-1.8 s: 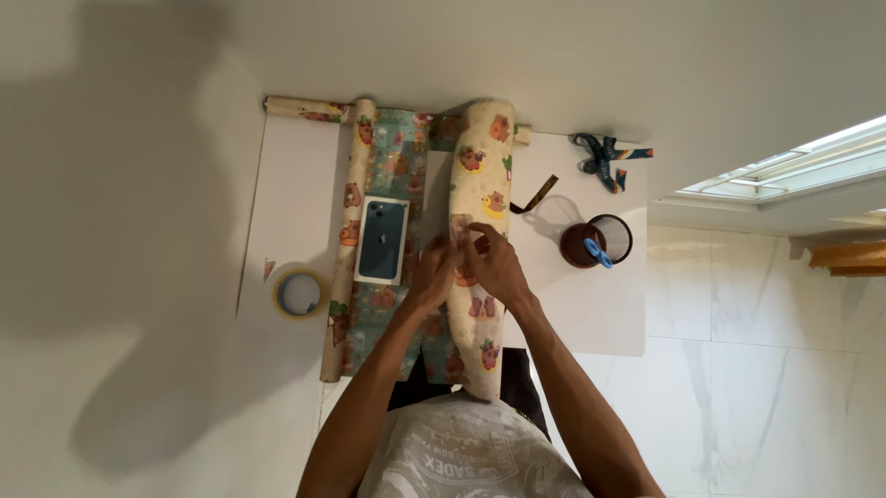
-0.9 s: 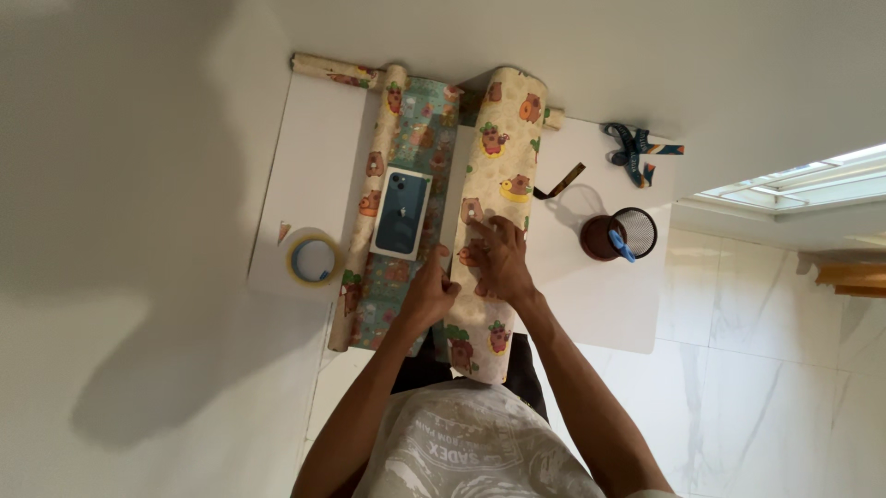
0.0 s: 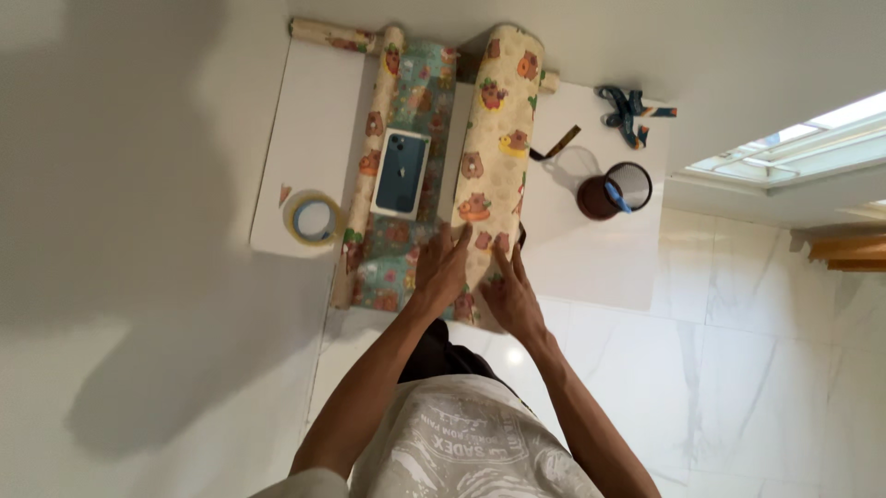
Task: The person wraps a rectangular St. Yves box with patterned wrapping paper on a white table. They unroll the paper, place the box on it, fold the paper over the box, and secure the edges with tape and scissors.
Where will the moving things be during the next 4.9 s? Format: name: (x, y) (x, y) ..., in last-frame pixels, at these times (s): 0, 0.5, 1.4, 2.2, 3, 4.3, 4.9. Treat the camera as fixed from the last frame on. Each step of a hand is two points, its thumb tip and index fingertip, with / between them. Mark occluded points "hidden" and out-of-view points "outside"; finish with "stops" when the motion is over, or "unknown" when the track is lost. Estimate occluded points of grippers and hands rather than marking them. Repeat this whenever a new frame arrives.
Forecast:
patterned wrapping paper sheet: (460, 180) (458, 175) (450, 173) stops
left hand: (456, 260)/(468, 227) (449, 244)/(464, 217) (436, 268)/(461, 213) (432, 246)/(463, 217) (445, 278)/(476, 223) (440, 246)/(461, 214) (443, 248)/(456, 217)
right hand: (485, 290)/(500, 243) (495, 299)/(518, 280) (455, 307)/(489, 270) (455, 319)/(503, 260) (465, 312)/(499, 265) (540, 298)/(543, 288) (532, 292)/(560, 270)

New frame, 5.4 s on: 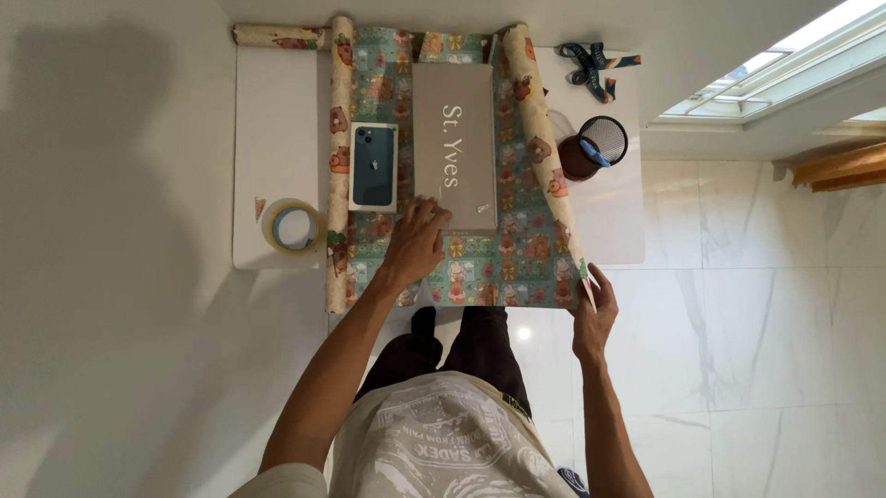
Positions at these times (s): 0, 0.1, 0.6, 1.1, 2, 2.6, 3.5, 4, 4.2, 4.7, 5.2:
patterned wrapping paper sheet: (454, 173) (456, 169) (451, 173) (431, 187) (444, 205) (446, 190) (460, 194) (460, 191) (460, 191) (459, 188) (433, 185)
grey St. Yves box: (454, 147) (458, 144) (460, 146) (454, 155) (479, 164) (474, 167) (479, 176) (472, 174) stops
left hand: (437, 235)/(446, 216) (436, 235)/(446, 215) (449, 221)/(424, 182) (471, 220)/(410, 176) (496, 235)/(422, 184) (501, 240)/(435, 187) (504, 241)/(440, 192) (504, 242)/(439, 193) (503, 242)/(440, 193) (506, 240)/(441, 192) (493, 236)/(448, 193)
right hand: (580, 282)/(587, 265) (581, 282)/(585, 264) (574, 286)/(592, 265) (548, 284)/(560, 256) (538, 239)/(558, 203) (543, 225)/(557, 194) (590, 206)/(569, 203) (588, 204)/(567, 204) (586, 204)/(564, 205) (581, 198)/(559, 199) (511, 206)/(503, 194)

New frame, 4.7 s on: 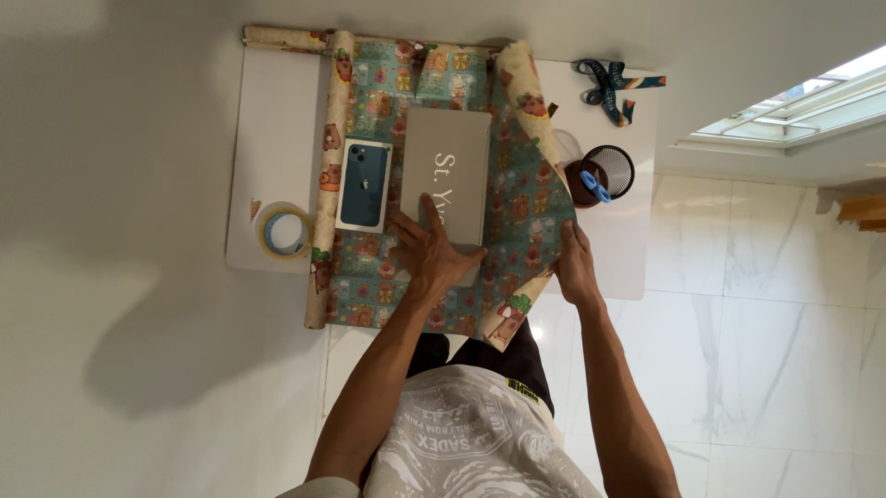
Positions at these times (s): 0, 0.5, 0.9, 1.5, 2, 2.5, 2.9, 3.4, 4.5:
patterned wrapping paper sheet: (443, 194) (412, 189) (432, 189) (429, 185) (428, 184) (425, 181) (426, 184) (427, 186) (433, 171)
grey St. Yves box: (444, 188) (444, 184) (421, 161) stops
left hand: (484, 254)/(423, 196) (471, 248)/(429, 198) (428, 213)/(428, 211) (432, 222)/(420, 229) (430, 220)/(419, 231) (431, 221)/(420, 231) (431, 225)/(419, 234) (435, 225)/(418, 227) (422, 228)/(427, 188)
right hand: (567, 219)/(547, 216) (490, 220)/(487, 205) (444, 250)/(440, 233) (459, 255)/(459, 208) (438, 259)/(466, 206) (470, 211)/(474, 203) (466, 235)/(474, 230) (461, 241)/(478, 214) (444, 214)/(438, 130)

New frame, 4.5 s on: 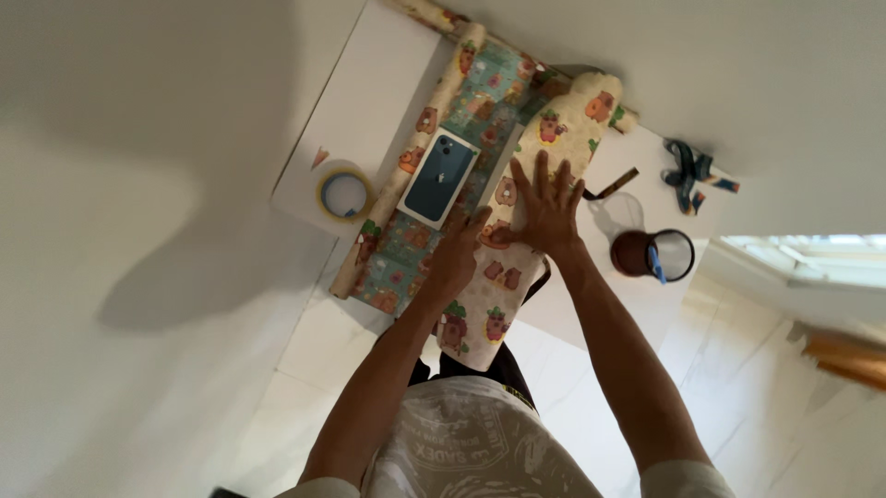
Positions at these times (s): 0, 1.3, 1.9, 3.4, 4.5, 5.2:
patterned wrapping paper sheet: (498, 196) (484, 204) (478, 217) (472, 209) stops
roll of clear tape: (342, 192) (342, 192) (337, 209) (430, 216) (439, 233) (416, 221)
left hand: (468, 245)/(488, 210) (406, 234)/(405, 210) (364, 236)/(362, 230) (445, 241)/(438, 230) (451, 256)/(445, 234) (436, 242)/(454, 234)
right hand: (492, 239)/(517, 161) (487, 240)/(484, 218) (476, 253)/(475, 241) (472, 255)/(468, 250) (469, 248)/(465, 250) (470, 244)/(468, 245)

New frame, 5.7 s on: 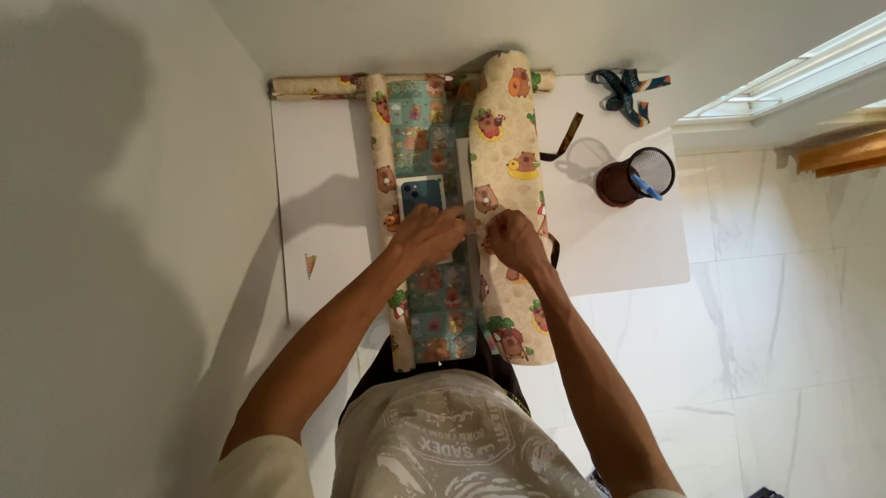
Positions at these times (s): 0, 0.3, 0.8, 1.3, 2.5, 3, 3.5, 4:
left hand: (449, 236)/(475, 222) (450, 242)/(493, 213) (448, 244)/(476, 224) (448, 243)/(469, 229) (457, 245)/(457, 243) (453, 243)/(452, 248) (453, 242)/(459, 244) (460, 244)/(470, 242)
right hand: (492, 223)/(494, 235) (492, 230)/(491, 231) (489, 238)/(492, 238) (498, 227)/(505, 232) (495, 230)/(505, 228) (489, 235)/(534, 198) (492, 240)/(522, 203) (490, 246)/(509, 206)

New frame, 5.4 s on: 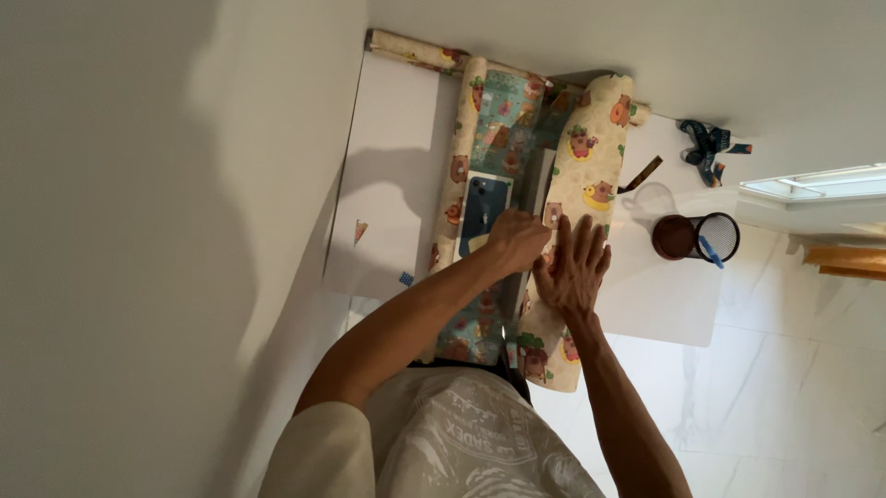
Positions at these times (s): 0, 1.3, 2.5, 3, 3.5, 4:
left hand: (522, 252)/(520, 251) (513, 242)/(528, 243) (500, 242)/(512, 239) (509, 242)/(503, 235) (510, 241)/(504, 226) (537, 249)/(535, 214)
right hand: (537, 255)/(567, 218) (540, 256)/(555, 222) (526, 253)/(536, 222) (531, 252)/(542, 219) (530, 254)/(541, 224) (663, 262)/(684, 243)

